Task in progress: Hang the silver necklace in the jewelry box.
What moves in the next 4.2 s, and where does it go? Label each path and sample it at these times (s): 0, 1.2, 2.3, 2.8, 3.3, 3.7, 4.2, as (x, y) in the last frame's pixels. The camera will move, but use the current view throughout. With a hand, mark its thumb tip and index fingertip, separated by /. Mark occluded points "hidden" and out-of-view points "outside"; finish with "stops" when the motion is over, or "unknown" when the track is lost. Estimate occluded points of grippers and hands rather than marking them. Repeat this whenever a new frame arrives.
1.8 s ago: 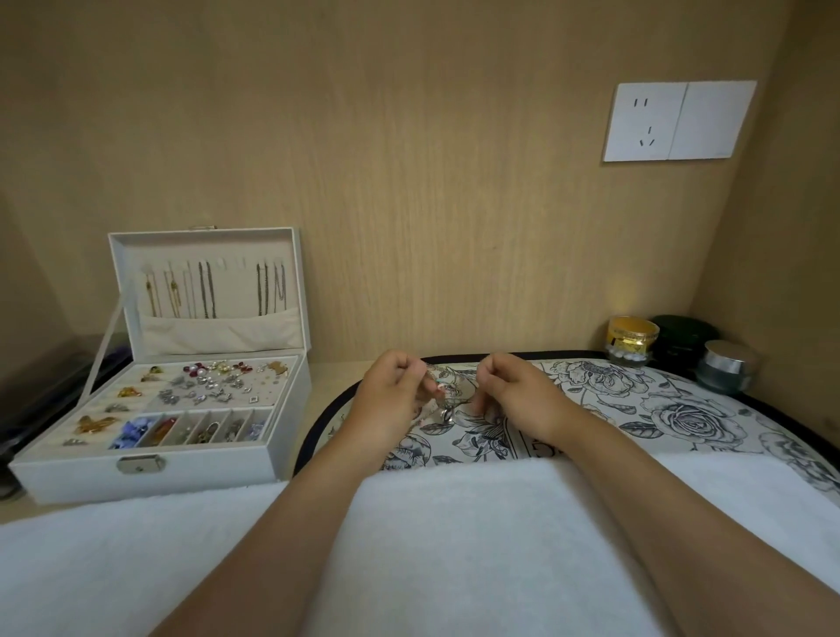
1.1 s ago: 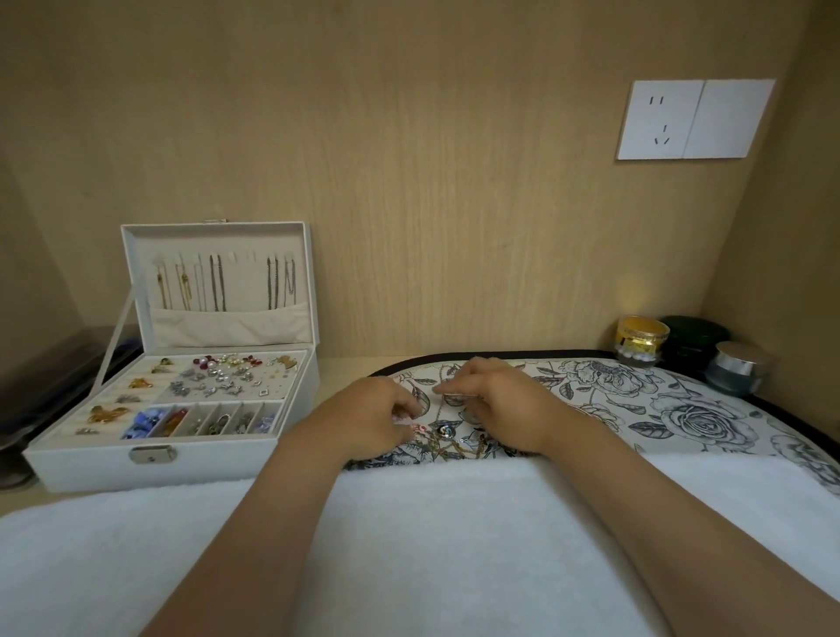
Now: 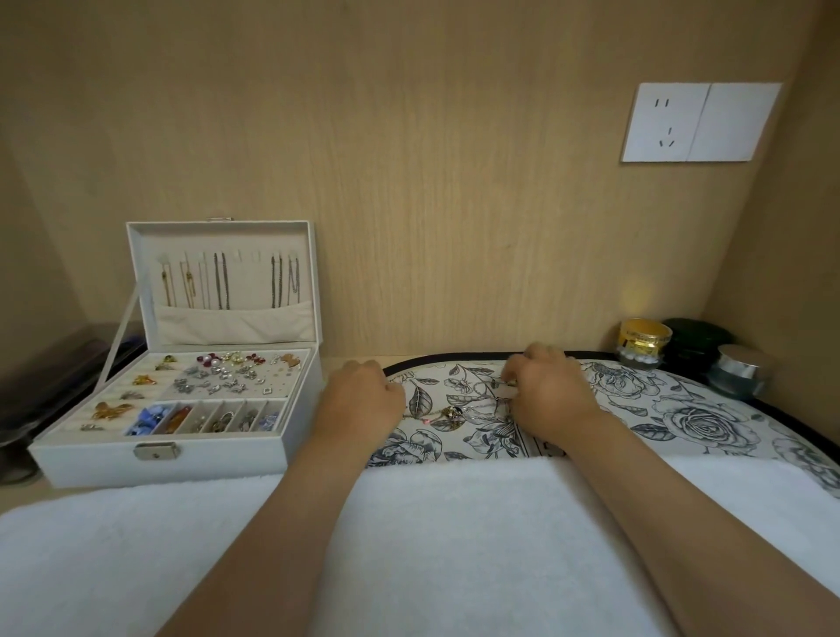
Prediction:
silver necklace with ring pendant: (453, 414) (442, 379) (449, 411) (455, 411) (449, 410) (451, 401) (466, 373)
left hand: (382, 381)/(383, 395) (382, 330)/(392, 337) (408, 393)/(414, 388) (447, 399)/(453, 412) (435, 382)/(441, 398) (439, 378)/(447, 398) (426, 383)/(433, 402)
right hand: (513, 395)/(506, 373) (465, 383)/(466, 395) (448, 445)/(440, 366) (451, 439)/(448, 394) (452, 424)/(447, 398) (455, 408)/(450, 405) (485, 366)/(484, 379)

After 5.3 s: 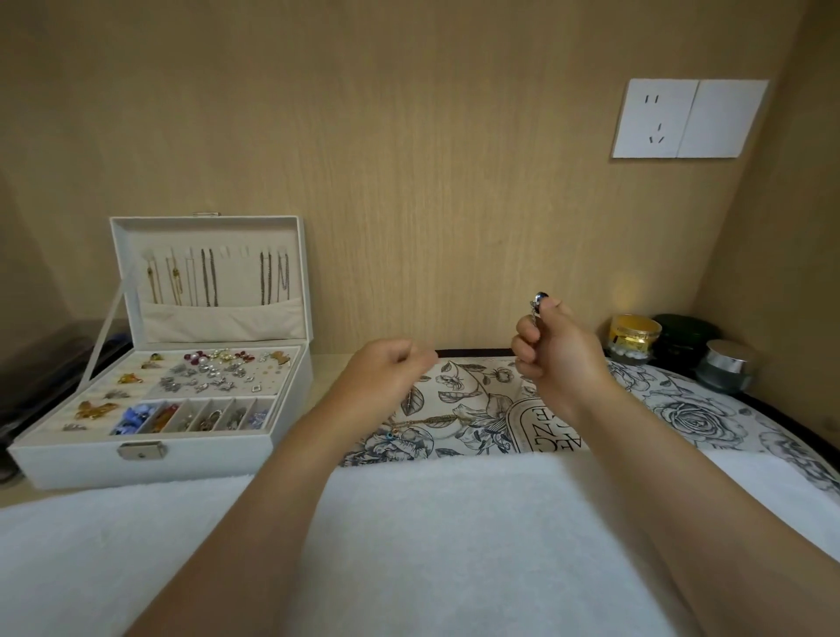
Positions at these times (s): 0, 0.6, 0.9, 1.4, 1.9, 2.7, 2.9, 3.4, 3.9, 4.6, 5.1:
silver necklace with ring pendant: (505, 357) (468, 372) (456, 369) (456, 373) (408, 238) (190, 235) (191, 240) (200, 239) (201, 259) (229, 252) (208, 263)
left hand: (436, 353)/(414, 382) (399, 340)/(393, 359) (397, 340)/(410, 355) (437, 355)/(438, 382) (356, 232)/(360, 245) (176, 237)/(182, 258) (185, 244)/(187, 265) (204, 248)/(201, 280) (209, 281)/(219, 280) (288, 314)/(305, 316) (271, 297)/(280, 297)
right hand: (540, 305)/(537, 314) (521, 341)/(515, 354) (519, 377)/(511, 389) (453, 345)/(444, 364) (432, 241)/(432, 268) (224, 238)/(235, 257) (221, 233)/(231, 252) (227, 235)/(246, 260) (218, 297)/(231, 318) (262, 270)/(269, 289) (249, 355)/(265, 360)

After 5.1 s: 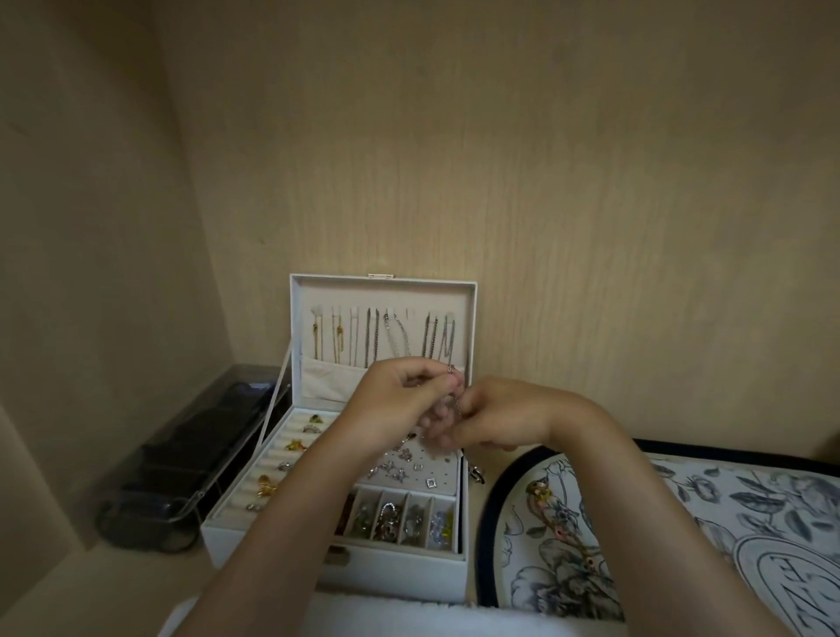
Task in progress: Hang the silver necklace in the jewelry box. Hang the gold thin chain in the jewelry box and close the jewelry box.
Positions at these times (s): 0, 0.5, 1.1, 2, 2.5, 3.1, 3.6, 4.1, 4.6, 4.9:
silver necklace with ring pendant: (406, 345) (394, 364) (390, 358) (386, 359) (389, 359) (390, 342) stops
thin gold chain with colorful pendant: (551, 516) (551, 516) (551, 516) (551, 516) (551, 516) (551, 516) (551, 516) (569, 533) (571, 503) (545, 486)
left hand: (455, 379)/(463, 380) (374, 369)/(383, 365) (375, 386)/(377, 376) (369, 376)/(376, 373) (362, 381)/(377, 369) (371, 379)/(378, 361) (529, 440)/(534, 425) (595, 542)/(593, 529) (602, 512)/(610, 505) (573, 469)/(583, 479)
right hand: (431, 447)/(441, 451) (411, 345)/(414, 370) (396, 333)/(385, 342) (390, 364)/(376, 358) (382, 345)/(378, 345) (381, 381)/(374, 372) (554, 447)/(546, 446) (613, 555)/(603, 550) (600, 488)/(605, 502) (599, 496)/(611, 516)

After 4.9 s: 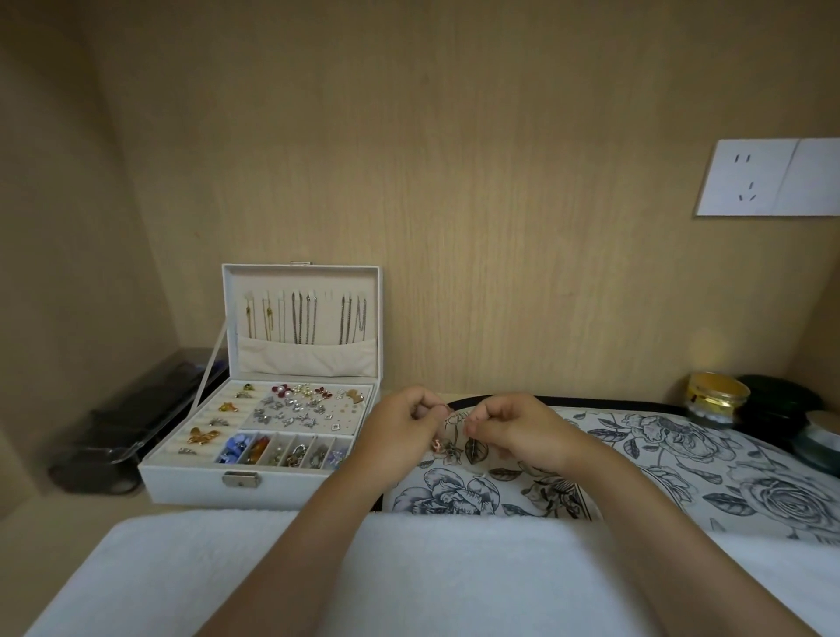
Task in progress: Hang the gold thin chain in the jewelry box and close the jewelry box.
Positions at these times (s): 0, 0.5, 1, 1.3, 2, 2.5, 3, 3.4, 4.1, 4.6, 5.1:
thin gold chain with colorful pendant: (446, 435) (441, 440) (444, 427) (408, 427) (330, 355) (335, 359) (327, 328) (340, 332) (325, 325) stops
left hand: (443, 407)/(450, 414) (412, 391)/(420, 401) (461, 399)/(468, 410) (397, 327)/(409, 342) (289, 257)/(299, 265) (310, 291)/(303, 318) (308, 316)/(321, 321) (311, 328)/(324, 320) (313, 317)/(324, 322) (297, 335)/(311, 319) (304, 342)/(312, 341)
right hand: (461, 426)/(469, 440) (497, 373)/(497, 399) (461, 384)/(465, 410) (436, 338)/(430, 359) (319, 244)/(324, 247) (339, 280)/(345, 289) (322, 324)/(316, 341) (326, 345)/(333, 364) (325, 364)/(321, 369) (328, 306)/(323, 323) (322, 309)/(312, 311)

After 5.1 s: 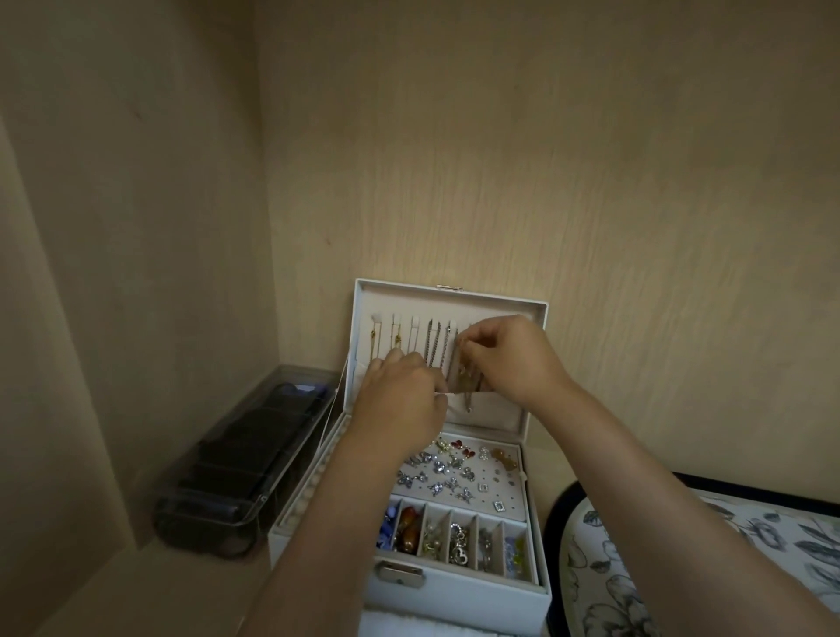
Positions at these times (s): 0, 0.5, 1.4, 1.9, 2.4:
thin gold chain with colorful pendant: (467, 369) (469, 355) (468, 351) (473, 356) hidden
white jewelry box lid: (446, 359) (446, 359) (446, 359) (458, 354) (448, 407)
left hand: (446, 384)/(450, 381) (447, 389)/(451, 378) (449, 389)/(451, 375) (443, 322)/(440, 256) (421, 416)/(422, 362)
right hand: (468, 345)/(454, 346) (447, 401)/(458, 395) (469, 375)/(456, 369) (505, 357)/(514, 290) (513, 430)/(490, 390)

